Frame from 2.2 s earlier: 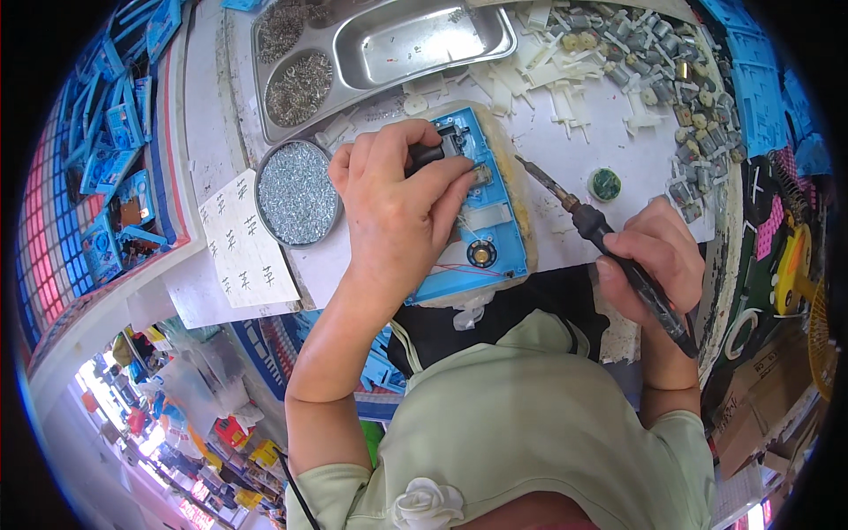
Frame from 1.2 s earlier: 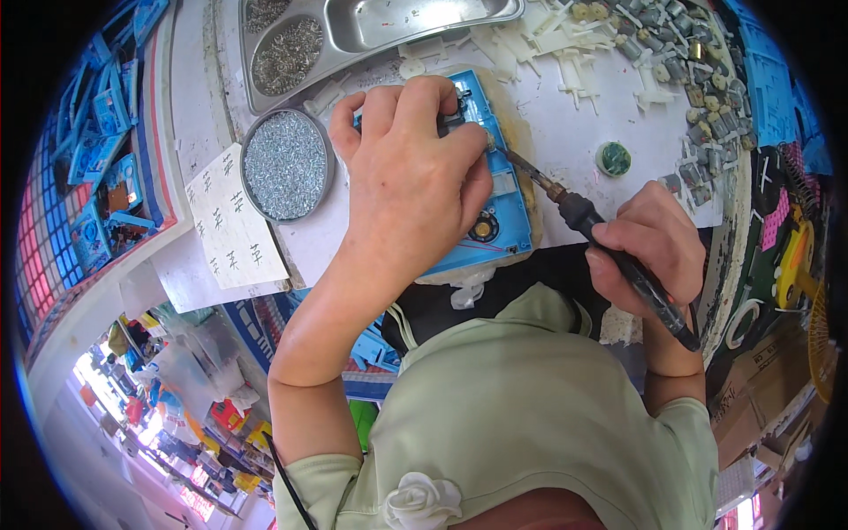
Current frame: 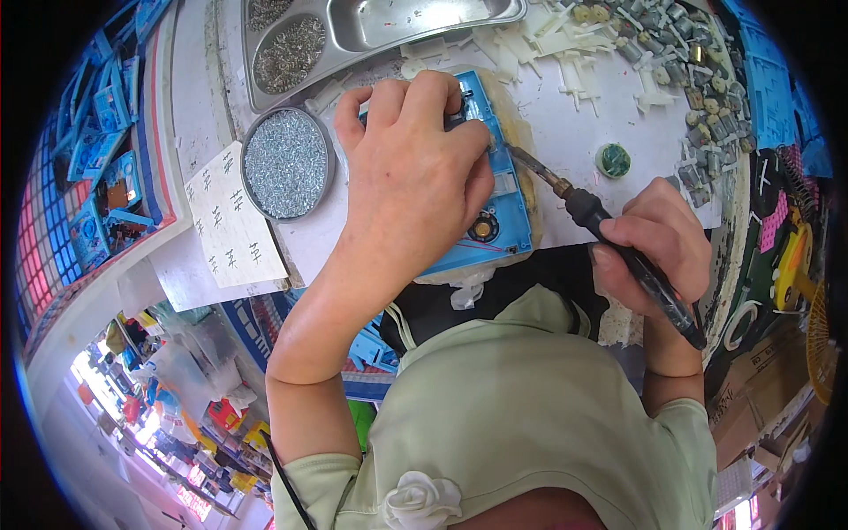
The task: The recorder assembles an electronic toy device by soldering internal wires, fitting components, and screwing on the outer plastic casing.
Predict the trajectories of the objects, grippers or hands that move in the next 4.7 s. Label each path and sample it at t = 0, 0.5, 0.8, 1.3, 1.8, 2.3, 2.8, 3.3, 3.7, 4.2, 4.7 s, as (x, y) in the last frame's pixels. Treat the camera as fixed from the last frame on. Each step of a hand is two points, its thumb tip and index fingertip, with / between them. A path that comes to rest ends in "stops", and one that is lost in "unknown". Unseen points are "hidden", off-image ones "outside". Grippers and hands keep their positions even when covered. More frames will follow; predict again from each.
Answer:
black soldering iron: (599, 225) (607, 224) (616, 219) (615, 215) (432, 91) (433, 97) (573, 192) (530, 208) stops
thin red wire: hidden hidden (416, 153) (416, 146) (417, 140) (418, 134) (430, 136) stops
left hand: (470, 157)/(470, 149) (475, 161)/(470, 148) (371, 185)/(359, 156) (432, 176)/(446, 157) (413, 151)/(409, 133) (414, 154)/(406, 148) stops
right hand: (591, 238)/(608, 221) (602, 238)/(618, 219) (613, 235)/(631, 217) (612, 232)/(634, 201) (422, 134)/(373, 68) (436, 143)/(392, 88) (564, 215)/(569, 159) (529, 218)/(508, 191) stops

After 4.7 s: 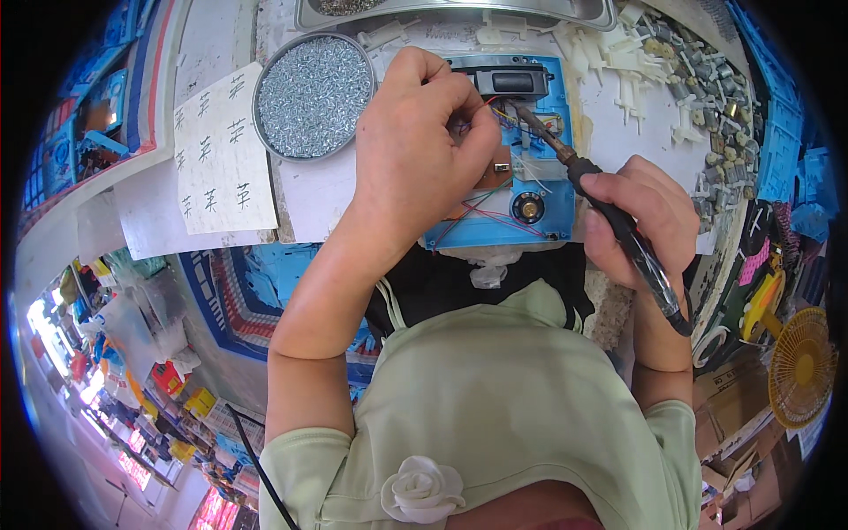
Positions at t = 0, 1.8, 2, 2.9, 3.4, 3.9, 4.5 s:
right hand: (589, 205)/(587, 174) (588, 199)/(587, 167) (588, 199)/(590, 167) (592, 200)/(591, 165) (588, 196)/(589, 160) (586, 188)/(585, 155) (589, 193)/(594, 156)

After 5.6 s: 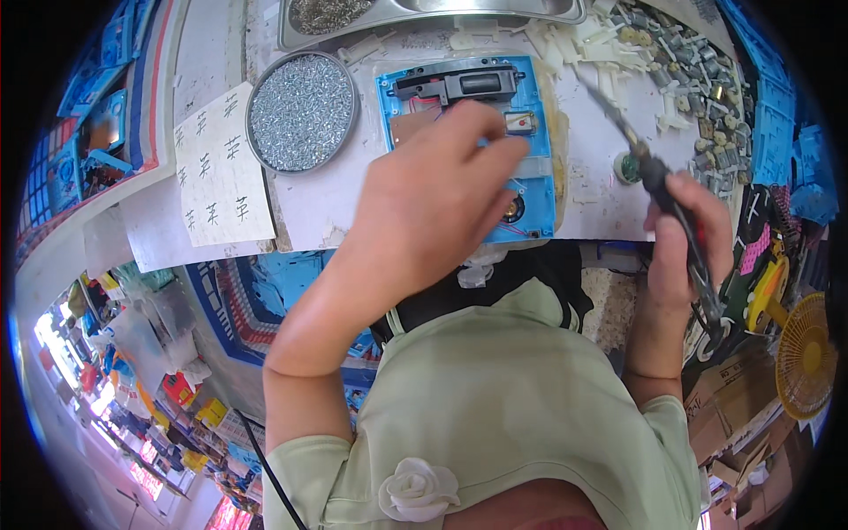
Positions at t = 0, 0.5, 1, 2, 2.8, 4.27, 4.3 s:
black soldering iron: (660, 189) (560, 112) (569, 118) (614, 237) (636, 235) (611, 238) (611, 239)
thin white wire: hidden (511, 151) (519, 149) (503, 191) hidden hidden hidden
left hand: (490, 177)/(502, 157) (501, 166)/(499, 148) (496, 162)/(497, 150) (486, 189)/(493, 180) (485, 191)/(491, 183) (492, 196)/(499, 191) (492, 196)/(499, 191)
right hand: (649, 220)/(664, 174) (536, 149)/(533, 82) (536, 149)/(545, 90) (604, 239)/(604, 217) (629, 245)/(632, 217) (599, 245)/(600, 224) (598, 244)/(599, 224)

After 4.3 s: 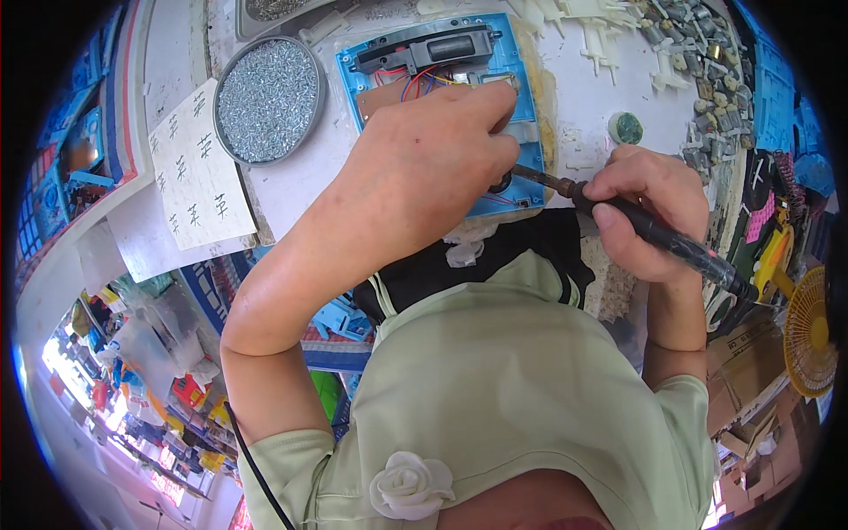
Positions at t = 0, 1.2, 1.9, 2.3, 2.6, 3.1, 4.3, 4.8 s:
black soldering iron: (610, 205) (794, 202) stops
left hand: (476, 166)/(482, 160) (435, 177)/(452, 147) (472, 122)/(486, 97) (475, 114)/(486, 95) (475, 114)/(482, 94) (461, 81)/(463, 64) (453, 76)/(449, 60) (376, 28)/outside
right hand: (595, 212)/(595, 189) (776, 257)/(770, 218) (516, 89)/(539, 88) (518, 79)/(540, 76) (511, 83)/(534, 95) (610, 17)/(615, 10) unknown

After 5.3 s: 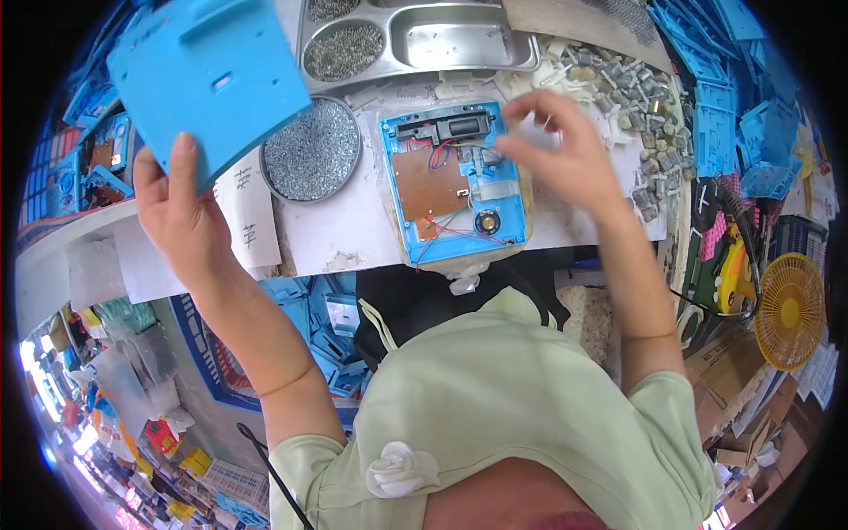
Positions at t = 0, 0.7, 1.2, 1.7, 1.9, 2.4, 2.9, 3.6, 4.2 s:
blue plastic casing cover: (209, 77) (394, 101) (462, 99) (480, 177) (470, 171) (456, 176) (459, 175) (434, 180) (432, 177)
left hand: (187, 131)/(180, 114) (347, 145)/(346, 118) (419, 138)/(382, 72) (447, 213)/(428, 144) (436, 196)/(417, 132) (420, 208)/(396, 158) (427, 208)/(409, 158) (390, 219)/(358, 174) (375, 216)/(350, 165)
right hand: (505, 138)/(514, 108) (516, 165)/(506, 128) (553, 130)/(579, 62) (537, 230)/(546, 174) (526, 214)/(526, 158) (518, 219)/(505, 161) (524, 221)/(516, 172) (497, 234)/(485, 177) (498, 237)/(491, 172)

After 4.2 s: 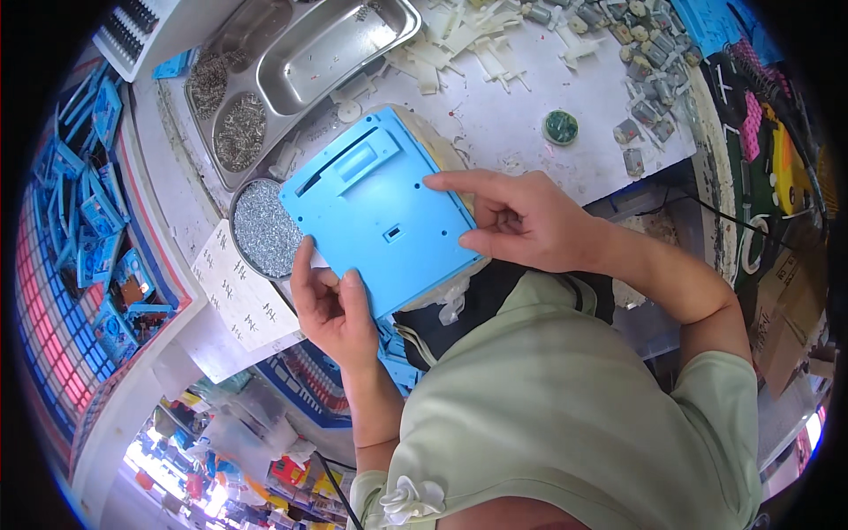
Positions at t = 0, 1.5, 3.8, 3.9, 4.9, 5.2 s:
blue plastic casing cover: (376, 212) (376, 216) (392, 225) stops
left hand: (346, 272)/(301, 239) (335, 276)/(326, 257) (284, 235)/(279, 235) (282, 234)/(277, 234) (329, 220)/(316, 229) (331, 222)/(318, 230)
right hand: (471, 245)/(427, 179) (463, 231)/(407, 158) (276, 203)/(279, 192) (275, 201)/(279, 189) (379, 113)/(374, 100) (377, 105)/(376, 93)

